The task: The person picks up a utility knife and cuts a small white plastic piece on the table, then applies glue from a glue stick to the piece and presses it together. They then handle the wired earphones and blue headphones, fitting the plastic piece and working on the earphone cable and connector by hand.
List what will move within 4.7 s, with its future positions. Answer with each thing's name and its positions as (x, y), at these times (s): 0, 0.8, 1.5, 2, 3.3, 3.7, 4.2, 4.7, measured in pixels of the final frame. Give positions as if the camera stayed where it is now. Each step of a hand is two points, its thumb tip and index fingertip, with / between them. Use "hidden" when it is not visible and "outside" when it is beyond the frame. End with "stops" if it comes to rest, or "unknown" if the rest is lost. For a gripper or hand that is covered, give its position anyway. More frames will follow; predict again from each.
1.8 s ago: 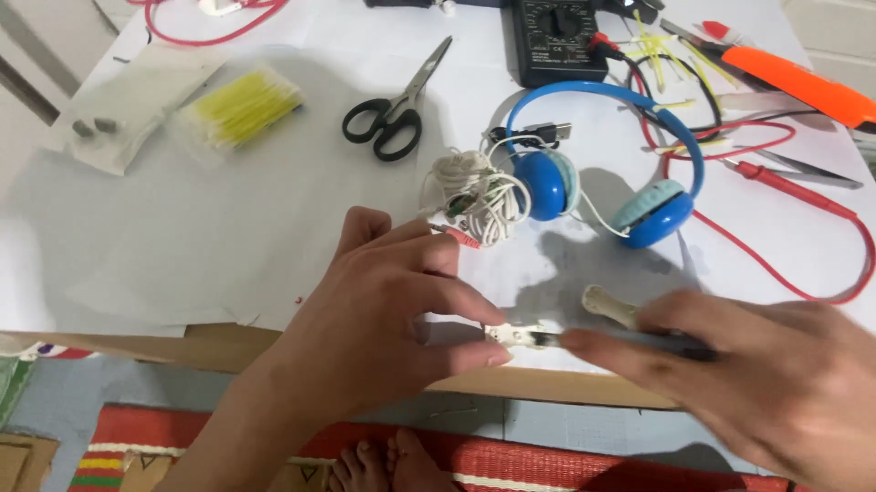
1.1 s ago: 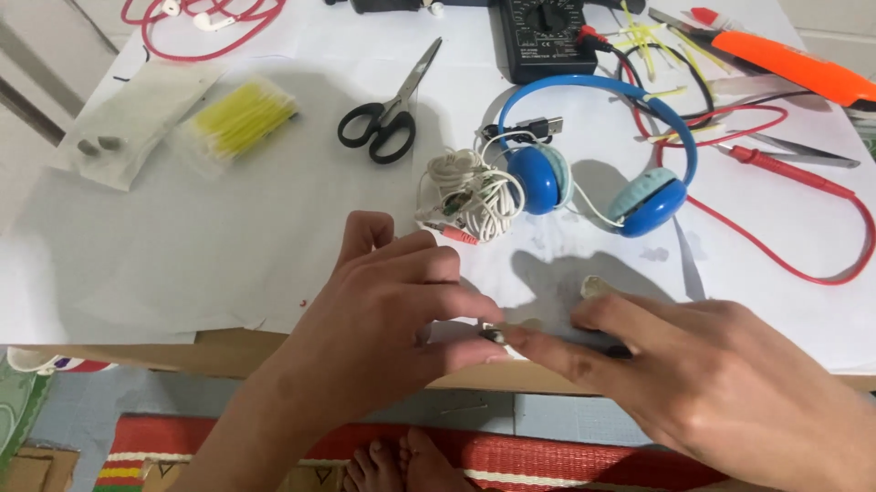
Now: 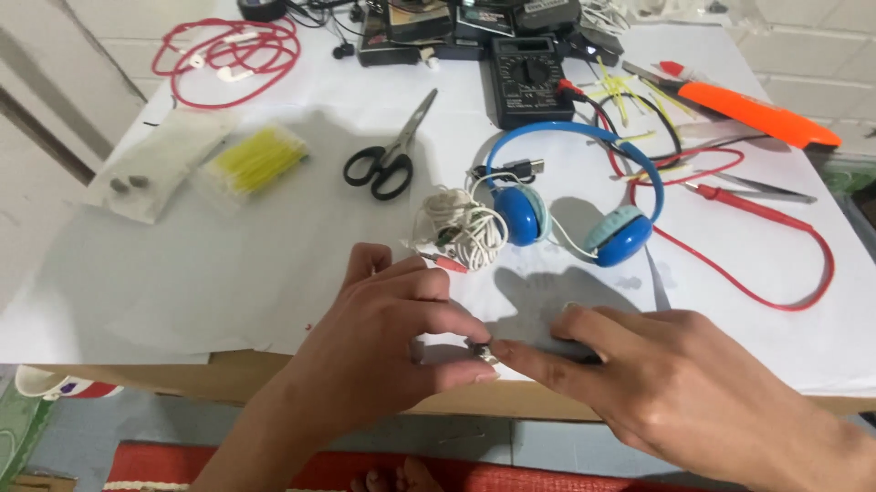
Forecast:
small brush with pale blue handle: (569, 351) (566, 360) (565, 349) (604, 364) (484, 476) (654, 382) (605, 360) (592, 359)
white plastic casing half: (487, 354) (483, 354) (486, 352) (501, 356) (387, 232) (521, 358) (521, 356) (518, 351)
left hand: (490, 377)/(475, 350) (491, 375)/(472, 354) (486, 371)/(473, 353) (482, 377)/(468, 358) (365, 271)/(350, 227) (505, 382)/(499, 352) (510, 376)/(500, 352) (509, 373)/(503, 350)
right hand: (589, 380)/(502, 338) (576, 383)/(497, 344) (583, 373)/(505, 341) (625, 394)/(545, 351) (587, 412)/(563, 370) (647, 416)/(573, 373) (655, 405)/(547, 359) (643, 395)/(536, 360)

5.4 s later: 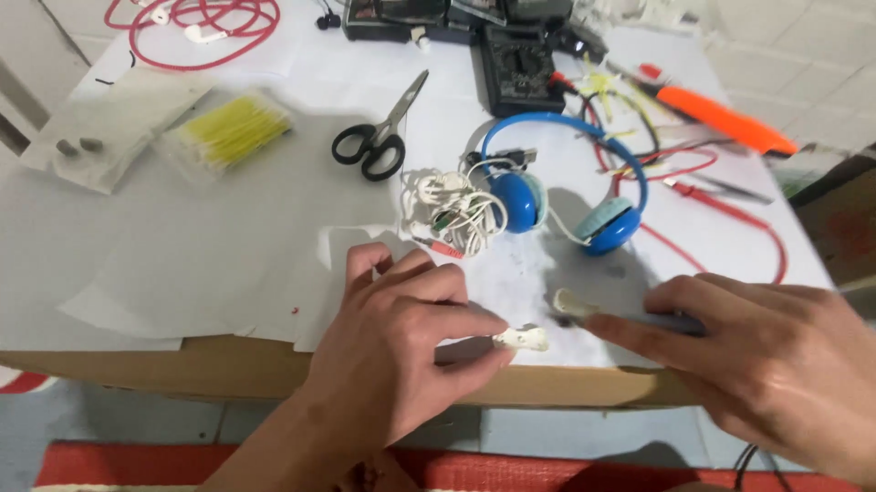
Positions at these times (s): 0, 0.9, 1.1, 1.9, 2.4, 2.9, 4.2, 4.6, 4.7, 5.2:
small brush with pale blue handle: (643, 323) (714, 277) (723, 246) stops
white plastic casing half: (521, 338) (485, 331) (489, 330) (477, 299) stops
white plastic casing half: (575, 305) (575, 305) (581, 311) (597, 327) (605, 335) (619, 389) (555, 281) (566, 275) (570, 284) (403, 186)
tangled white cable with small circuit board: (454, 213) (454, 213) (454, 213) (454, 213) (454, 213) (465, 213) (486, 246) (494, 239) (493, 242) (485, 230)
left hand: (503, 357)/(497, 340) (475, 389)/(465, 352) (474, 360)/(478, 340) (418, 254)/(419, 184) (417, 226)/(436, 189) (439, 235)/(443, 211) (462, 243)/(463, 222) (530, 274)/(525, 240) (540, 284)/(530, 238) (422, 212)/(419, 116)
right hand: (688, 362)/(589, 319) (740, 317)/(690, 258) (604, 365)/(593, 299) (621, 412)/(612, 416) (631, 365)/(611, 353) (611, 417)/(602, 357) (562, 231)/(513, 261) (584, 218)/(566, 295) (584, 221)/(582, 315) (511, 183)/(492, 169)

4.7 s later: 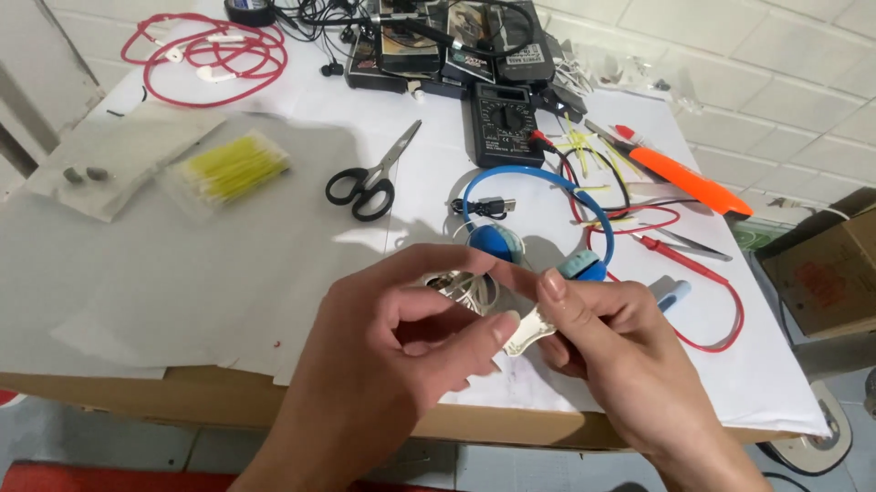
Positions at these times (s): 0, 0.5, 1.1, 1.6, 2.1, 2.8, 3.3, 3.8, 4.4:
white plastic casing half: (530, 331) (385, 241) (367, 266) (384, 278) (368, 241) (381, 259) (372, 259) (369, 294) (391, 333)
tangled white cable with small circuit board: (463, 290) (457, 278) (440, 291) (444, 281) (440, 281) (448, 289) (439, 295) (435, 290) (439, 282)
left hand: (499, 332)/(496, 288) (399, 262)/(403, 176) (355, 277)/(368, 257) (380, 299)/(384, 271) (375, 284)/(402, 263) (411, 291)/(411, 271) (408, 288)/(407, 267) (385, 299)/(416, 272) (393, 373)/(392, 317)
right hand: (548, 272)/(544, 359) (481, 238)/(465, 225) (433, 303)/(420, 296) (439, 264)/(432, 267) (438, 248)/(428, 256) (442, 262)/(427, 266) (430, 281)/(413, 256) (433, 289)/(418, 267) (443, 277)/(438, 257)

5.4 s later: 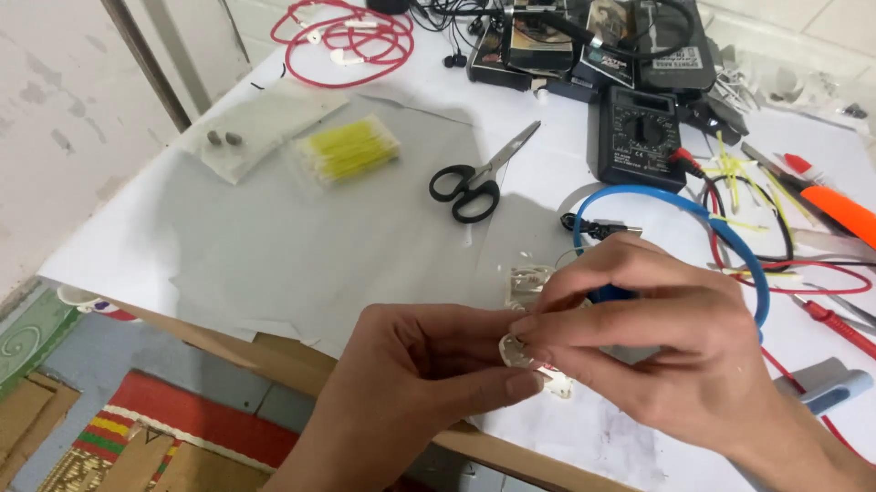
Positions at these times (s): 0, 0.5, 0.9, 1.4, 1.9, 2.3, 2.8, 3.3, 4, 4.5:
white plastic casing half: (517, 350) (512, 351) (508, 343) (505, 336) (508, 334) (502, 336) (516, 340) (505, 322) (494, 333) (482, 359)
tangled white cable with small circuit board: (542, 301) (532, 306) (534, 301) (537, 299) (540, 296) (538, 293) (535, 305) (535, 319) (533, 317) (524, 332)
left hand: (526, 386)/(537, 337) (505, 361)/(537, 330) (494, 345)/(527, 322) (502, 338)/(529, 313) (507, 362)/(535, 319) (504, 365)/(532, 315) (506, 351)/(530, 317) (500, 355)/(498, 274) (486, 380)/(488, 280) (464, 402)/(483, 285)
right hand: (541, 355)/(526, 340) (538, 359)/(515, 346) (554, 363)/(509, 343) (566, 362)/(512, 346) (551, 354)/(520, 334) (547, 361)/(523, 354) (572, 347)/(536, 321) (564, 340)/(551, 314) (549, 338)/(532, 317) (551, 410)/(509, 308)

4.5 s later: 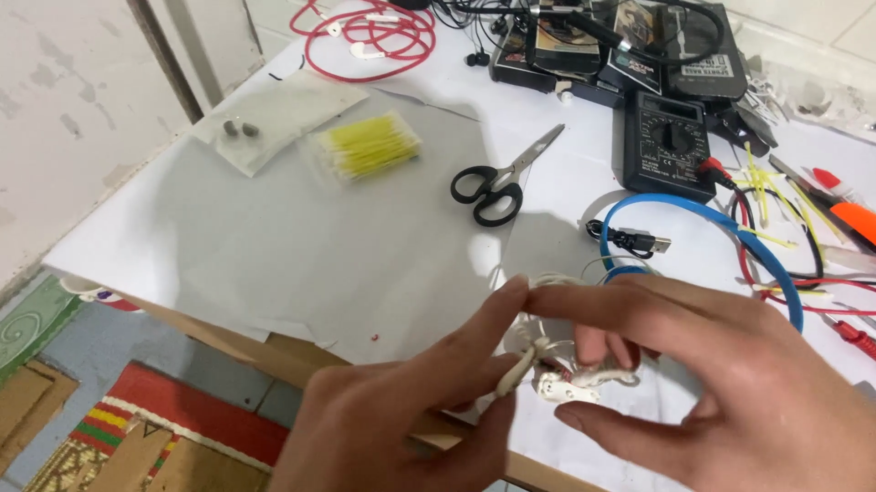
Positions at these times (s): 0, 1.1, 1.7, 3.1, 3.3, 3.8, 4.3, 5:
white plastic casing half: (519, 370) (520, 389) (506, 340) (585, 320) (614, 316) (624, 329) (634, 348) (615, 365)
tangled white cable with small circuit board: (561, 342) (592, 362) (564, 340) (611, 367) (624, 370) (637, 385) (642, 385) (642, 376)
left hand: (495, 415)/(523, 291) (488, 437)/(522, 306) (480, 390)/(487, 269) (568, 362)/(582, 310) (605, 360)/(613, 308) (613, 379)/(620, 323) (620, 394)/(630, 341) (601, 401)/(608, 348)
right hand: (583, 425)/(544, 315) (608, 405)/(557, 362) (572, 385)/(557, 350) (649, 359)/(635, 322) (674, 344)/(665, 328) (664, 362)/(665, 338) (680, 378)/(699, 358) (702, 394)/(701, 347)

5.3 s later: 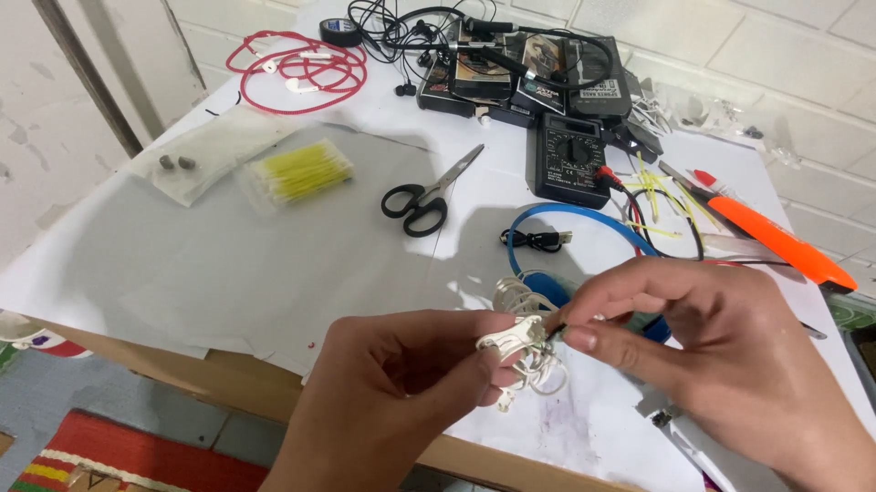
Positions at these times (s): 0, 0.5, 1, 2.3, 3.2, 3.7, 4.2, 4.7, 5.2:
white plastic casing half: (512, 338) (511, 326) (502, 384) (501, 388) (503, 360) (502, 349) (514, 362) (519, 352) (531, 400)
tangled white cable with small circuit board: (532, 342) (525, 339) (518, 339) (529, 347) (528, 337) (518, 349) (508, 345) (551, 386) (534, 369)
left hand: (500, 368)/(510, 331) (503, 366)/(512, 326) (485, 393)/(511, 377) (498, 391)/(520, 388) (501, 382)/(511, 359) (495, 371)/(507, 341) (497, 373)/(511, 360) (497, 368)/(513, 349) (512, 394)/(527, 386)
right hand: (578, 348)/(569, 336) (552, 349)/(554, 333) (554, 393)/(554, 379) (596, 420)/(579, 429) (571, 415)/(570, 397) (557, 402)/(557, 371) (568, 406)/(558, 391) (576, 392)/(558, 366) (578, 386)/(580, 381)

